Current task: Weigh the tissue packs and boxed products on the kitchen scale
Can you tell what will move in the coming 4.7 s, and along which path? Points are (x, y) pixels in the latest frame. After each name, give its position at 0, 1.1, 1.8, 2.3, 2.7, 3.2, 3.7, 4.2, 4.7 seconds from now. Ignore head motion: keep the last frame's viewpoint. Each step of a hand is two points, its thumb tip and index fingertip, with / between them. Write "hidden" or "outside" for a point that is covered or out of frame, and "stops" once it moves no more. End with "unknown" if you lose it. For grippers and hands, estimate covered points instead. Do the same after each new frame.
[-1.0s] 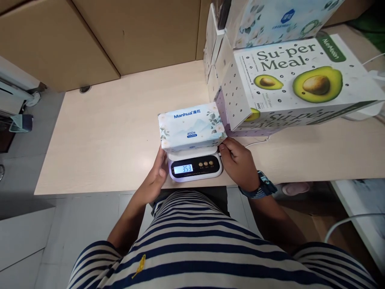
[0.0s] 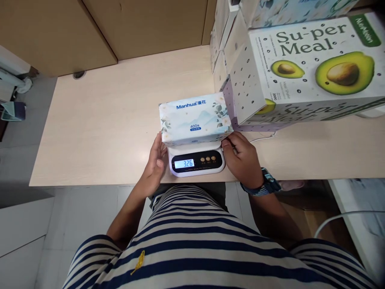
light blue floral Manhua tissue pack: (195, 120) (195, 120) (186, 123) (184, 155) outside outside outside outside hidden
left hand: (158, 161)/(161, 131) (150, 164)/(152, 132) (152, 159)/(143, 120) outside/(81, 171) unknown
right hand: (224, 142)/(216, 138) (223, 156)/(232, 126) (212, 152)/(229, 113) (192, 202)/(282, 143) unknown

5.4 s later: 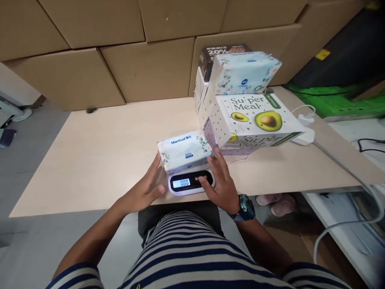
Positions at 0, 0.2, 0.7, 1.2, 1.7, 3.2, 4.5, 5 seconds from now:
light blue floral Manhua tissue pack: (185, 151) (184, 149) (186, 151) (186, 151) (186, 151) (176, 151) (115, 110) (123, 105)
left hand: (167, 189)/(159, 153) (167, 185)/(160, 149) (154, 170)/(150, 146) (131, 177)/(123, 165) (133, 177)/(122, 164) (182, 184)/(158, 158) (124, 140)/(123, 136) (140, 135)/(138, 123)
right hand: (200, 176)/(208, 156) (199, 177)/(204, 158) (202, 177)/(216, 156) (217, 188)/(209, 183) (217, 188)/(211, 185) (200, 178)/(204, 153) (137, 123)/(128, 110) (217, 179)/(204, 163)

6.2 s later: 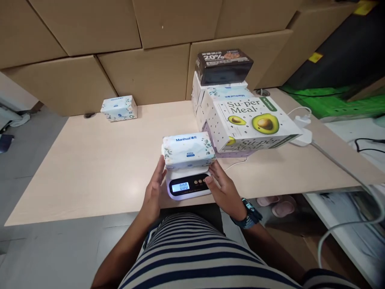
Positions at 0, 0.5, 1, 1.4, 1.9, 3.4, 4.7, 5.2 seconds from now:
light blue floral Manhua tissue pack: (188, 150) (190, 150) (192, 151) (193, 150) (195, 149) (171, 160) (112, 94) (112, 94)
left hand: (149, 181)/(161, 157) (164, 183)/(167, 162) (153, 185)/(163, 164) (152, 183)/(161, 163) (148, 182)/(162, 162) (154, 200)/(140, 169) (87, 95)/(79, 95) (233, 150)/(216, 107)
right hand: (205, 177)/(209, 154) (206, 177)/(210, 155) (208, 176)/(214, 153) (211, 177)/(218, 153) (214, 176)/(220, 154) (182, 196)/(192, 168) (133, 165)/(129, 119) (305, 118)/(283, 106)

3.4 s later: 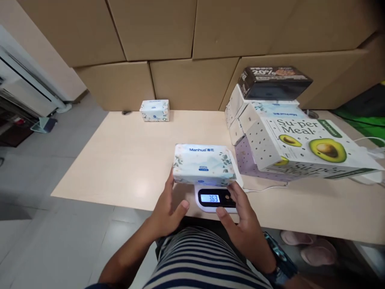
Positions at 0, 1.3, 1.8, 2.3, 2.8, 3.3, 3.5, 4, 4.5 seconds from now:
light blue floral Manhua tissue pack: (203, 165) (151, 94) stops
white Super Meal avocado box: (313, 148) (313, 148) (307, 137) (233, 155) (224, 159) (226, 157) stops
left hand: (186, 200)/(174, 167) (135, 91)/(127, 90) (283, 167)/(263, 118) (225, 191)/(200, 148) (207, 197)/(198, 150) (195, 165)/(192, 140) (195, 166)/(194, 141) (192, 174)/(193, 143) (194, 172)/(197, 142)
right hand: (213, 204)/(225, 177) (176, 162)/(182, 118) outside/(351, 129) (270, 191)/(266, 149) (235, 189)/(251, 157) (257, 187)/(269, 166) (266, 188)/(270, 165) (275, 185)/(272, 164) (288, 180)/(273, 175)

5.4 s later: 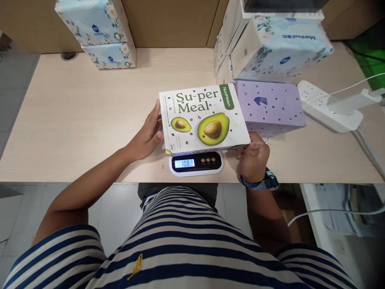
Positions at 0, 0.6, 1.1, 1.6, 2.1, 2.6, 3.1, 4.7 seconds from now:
white Super Meal avocado box: (203, 120) (204, 119) (204, 118) (199, 121) (91, 96) (84, 88) (81, 89) (6, 27)
left hand: (161, 140)/(167, 100) (160, 137)/(167, 106) (128, 126)/(120, 89) (152, 144)/(153, 108) (18, 97)/(72, 79) (62, 77)/(70, 77) (64, 85)/(77, 94) unknown
right hand: (252, 143)/(233, 146) (266, 135)/(232, 145) (305, 142)/(283, 122) (244, 156)/(235, 129) (127, 124)/(128, 62) (117, 94)/(115, 86) (124, 100)/(126, 94) (253, 112)/(233, 117)

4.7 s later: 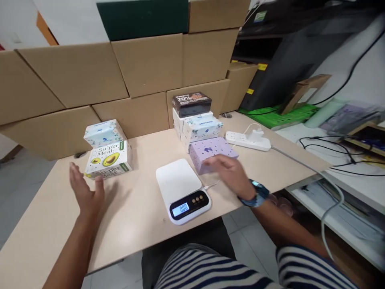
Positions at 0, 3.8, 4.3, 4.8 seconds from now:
purple dotted box: (212, 153) (186, 174) (183, 171) (183, 169)
right hand: (206, 162)/(202, 165) (212, 164)/(198, 154) (216, 159)/(198, 150) (220, 157)/(196, 148)

